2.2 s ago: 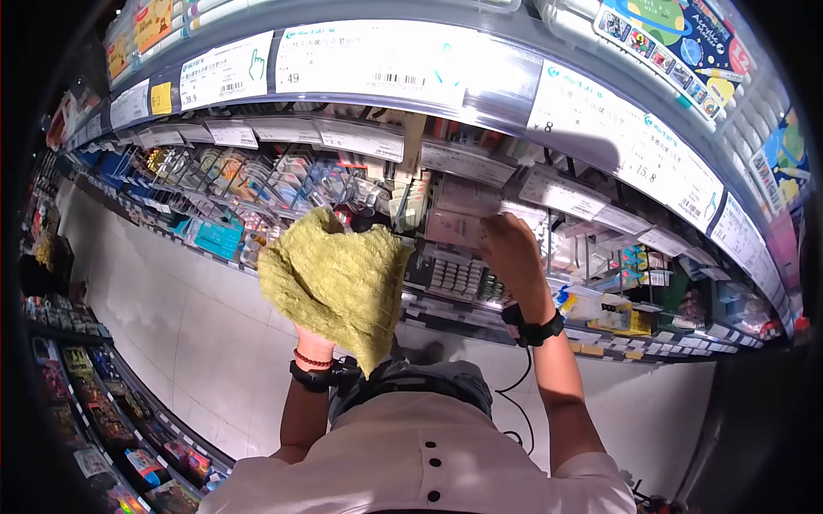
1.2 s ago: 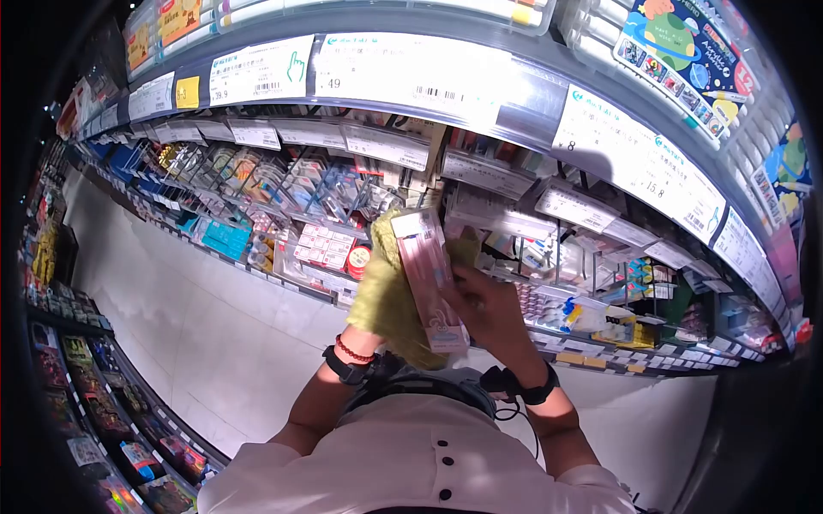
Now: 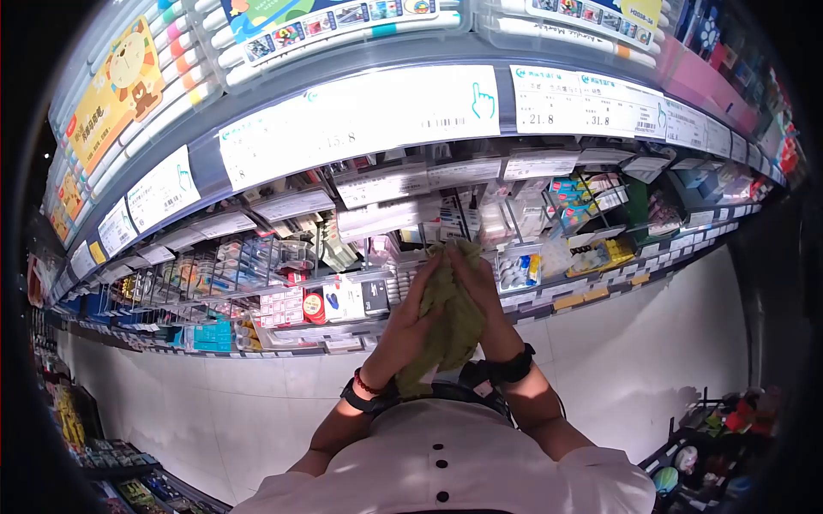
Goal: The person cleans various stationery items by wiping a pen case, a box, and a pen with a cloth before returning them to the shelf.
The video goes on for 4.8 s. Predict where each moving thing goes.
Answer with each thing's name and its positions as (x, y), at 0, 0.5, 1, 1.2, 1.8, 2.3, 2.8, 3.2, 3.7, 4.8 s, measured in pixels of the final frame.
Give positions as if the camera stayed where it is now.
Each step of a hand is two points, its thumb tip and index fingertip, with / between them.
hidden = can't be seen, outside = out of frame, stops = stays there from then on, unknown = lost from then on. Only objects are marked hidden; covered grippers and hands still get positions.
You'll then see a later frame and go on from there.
yellow-green cloth: (445, 317) (462, 328) (494, 335) (447, 271) (399, 281) (390, 272) (385, 280) (392, 277) (451, 306) (378, 334)
pink pen in clear case: (440, 328) (460, 336) (448, 299) (444, 285) (407, 277) (376, 271) (372, 281) (379, 279) (476, 238) (507, 221)
left hand: (438, 310)/(436, 257) (453, 295)/(451, 251) (486, 317)/(463, 264) (439, 283)/(419, 255) (369, 284)/(371, 264) (391, 278)/(369, 257) (377, 285)/(387, 263) (405, 287)/(384, 271) (436, 303)/(436, 298) (362, 324)/(368, 324)
right hand: (448, 247)/(441, 252) (462, 263)/(461, 248) (496, 246)/(485, 263) (450, 287)/(456, 266) (406, 300)/(399, 283) (419, 278)/(409, 264) (422, 272)/(424, 265) (433, 290)/(431, 278) (484, 260)/(479, 250) (508, 187)/(527, 155)

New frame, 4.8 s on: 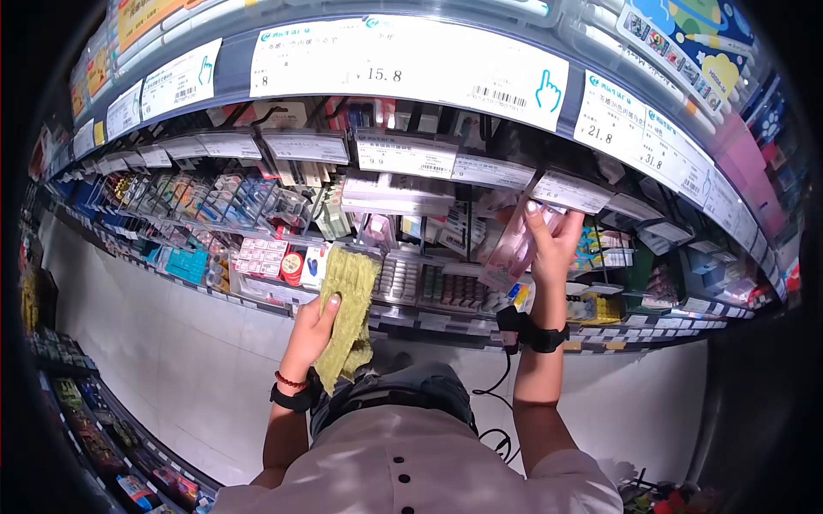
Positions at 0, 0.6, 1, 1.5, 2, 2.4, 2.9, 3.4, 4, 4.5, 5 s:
yellow-green cloth: (347, 312) (340, 305) (342, 300) (343, 294) (341, 299) (326, 305) (292, 279) (308, 280) (374, 244) (343, 273) (343, 282)
pink pen in clear case: (517, 240) (508, 242) (514, 245) (507, 225) (499, 206) hidden hidden hidden hidden hidden hidden
lavender pen in clear case: (397, 194) (397, 194) (397, 194) (397, 194) (397, 194) (397, 194) (383, 190) (365, 213) (344, 282) (398, 264) (369, 283)
left hand: (335, 297)/(341, 300) (325, 291)/(335, 296) (329, 284)/(339, 292) (331, 277)/(339, 283) (326, 276)/(337, 285) (302, 283)/(319, 287) (254, 292)/(281, 274) (269, 279)/(292, 258) (344, 275)/(364, 259) (316, 260)/(347, 236) (336, 278)/(359, 266)
right hand: (530, 207)/(558, 183) (529, 203)/(541, 187) (527, 214)/(541, 200) (519, 211)/(530, 200) (491, 198)/(516, 186) (477, 186)/(493, 171) (409, 206)/(412, 173) (395, 249)/(405, 208) (364, 332)/(365, 296) (402, 281)/(403, 279) (368, 302)/(382, 300)

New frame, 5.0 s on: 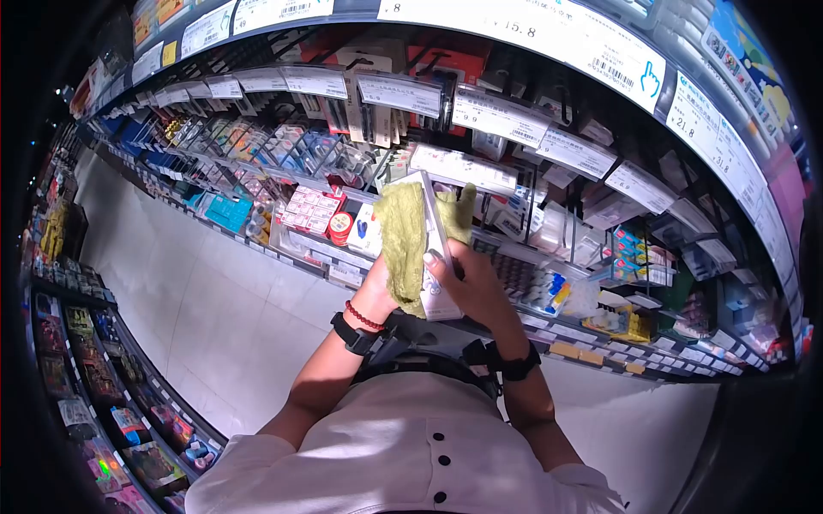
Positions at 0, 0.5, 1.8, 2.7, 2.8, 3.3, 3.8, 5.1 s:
yellow-green cloth: (404, 240) (346, 228) (295, 312) (305, 345) (307, 345) (296, 347) (288, 347) (295, 391)
lavender pen in clear case: (432, 244) (363, 229) hidden (304, 372) hidden hidden hidden hidden
left hand: (397, 234)/(423, 227) (337, 218)/(333, 199) (275, 298)/(296, 282) (281, 301)/(295, 283) (281, 300)/(289, 276) (261, 291)/(286, 283) (265, 299)/(275, 275) (290, 338)/(300, 354)
right hand: (429, 263)/(440, 264) (417, 298)/(435, 307) (307, 344)/(322, 345) (329, 358)/(322, 338) (338, 350)/(339, 328) (313, 352)/(317, 334) (293, 365)/(303, 346) (316, 358)/(323, 364)

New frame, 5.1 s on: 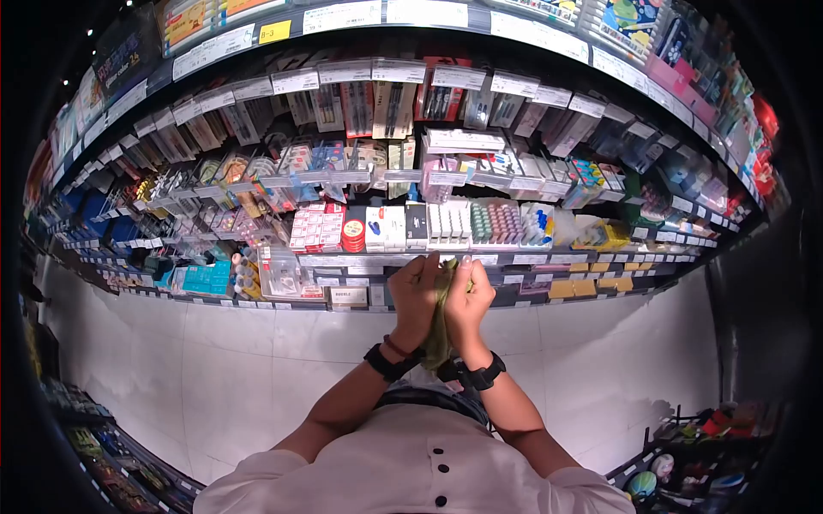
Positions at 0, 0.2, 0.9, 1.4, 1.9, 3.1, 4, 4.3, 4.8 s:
yellow-green cloth: (441, 312) (409, 289) (404, 220) (462, 170) (494, 177) (400, 199) (353, 192) (349, 196) (374, 177)
lavender pen in clear case: hidden hidden hidden (453, 137) (520, 146) (552, 148) hidden hidden hidden
left hand: (430, 253)/(437, 271) (370, 239)/(370, 237) (377, 217)/(392, 208) (469, 178)/(452, 168) (482, 181)/(479, 178) (382, 191)/(383, 209) (328, 206)/(334, 191) (321, 210)/(337, 191) unknown
right hand: (457, 262)/(458, 270) (410, 288)/(423, 275) (426, 244)/(420, 231) (480, 187)/(473, 181) (537, 152)/(528, 153) (573, 117)/(575, 115) (549, 114)/(558, 110) (479, 135)/(482, 120) (473, 149)/(466, 126)

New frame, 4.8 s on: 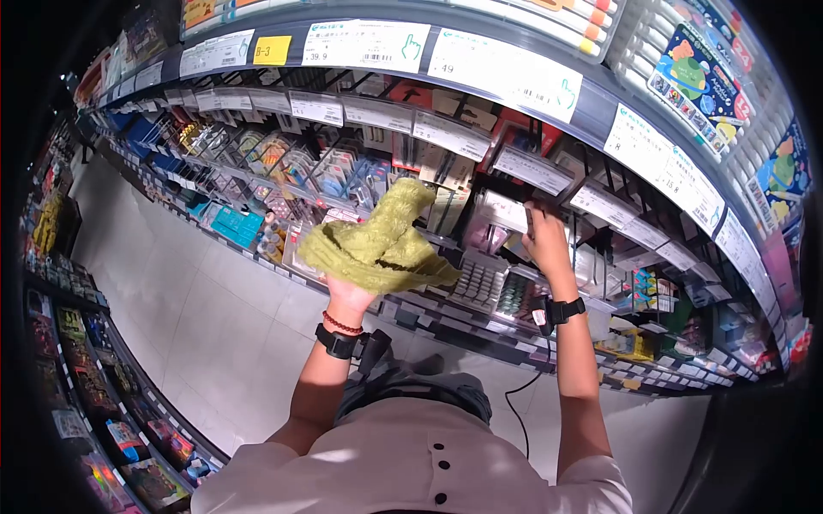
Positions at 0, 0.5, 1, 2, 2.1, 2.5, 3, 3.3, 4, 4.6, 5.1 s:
yellow-green cloth: (393, 246) (430, 236) (442, 255) (447, 291) (449, 296) (459, 293) (418, 250) (397, 233) (440, 264) (445, 270) (445, 270)
pale pink pen in clear case: (507, 212) (457, 290) (431, 325) (477, 302) (473, 306) (471, 322) (449, 296) hidden hidden hidden (442, 270)
right hand: (528, 236)/(530, 206) (472, 308)/(463, 279) (442, 352)/(429, 316) (526, 243)/(493, 251) (525, 249)/(504, 244) (548, 234)/(535, 241) (513, 275)/(500, 270) (466, 322)/(481, 314) (450, 305)/(461, 288) (503, 291)/(502, 301) (465, 309)/(471, 318)

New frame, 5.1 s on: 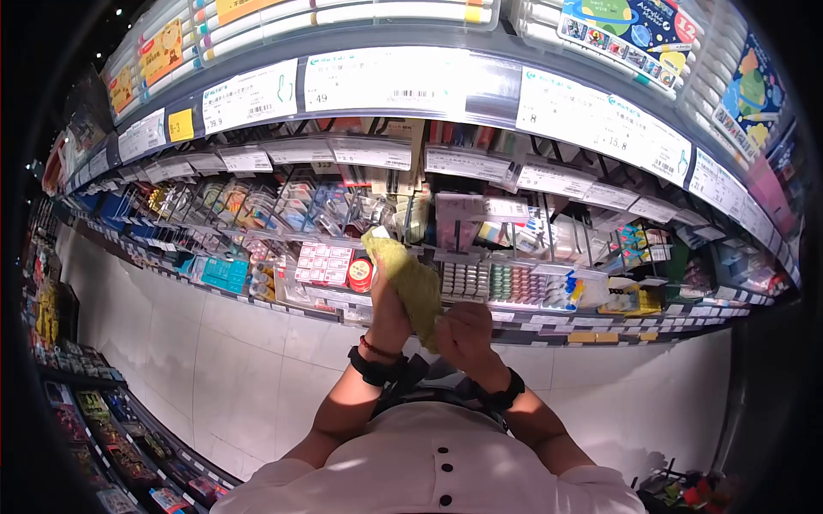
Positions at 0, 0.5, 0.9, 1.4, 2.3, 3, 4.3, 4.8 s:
yellow-green cloth: (409, 283) (413, 274) (433, 251) (460, 285) (353, 281) (348, 256) (406, 288) (401, 290)
pale pink pen in clear case: (406, 283) (408, 261) (441, 253) (479, 244) (587, 239) hidden hidden hidden
pink pen in clear case: (481, 208) (481, 208) (481, 208) (481, 208) (481, 208) (468, 208) (436, 247) (446, 248)
left hand: (386, 261)/(409, 259) (376, 250)/(390, 239) (431, 263)/(431, 255) (440, 284)/(440, 276) (323, 279)/(327, 277) (296, 282)/(313, 254) (377, 277)/(385, 255) (372, 273)/(373, 253)
right hand: (435, 319)/(443, 326) (423, 296)/(435, 273) (469, 275)/(468, 262) (494, 243)/(488, 239) (629, 199)/(635, 193) (498, 218)/(498, 198) (431, 284)/(433, 263) (427, 296)/(431, 271)

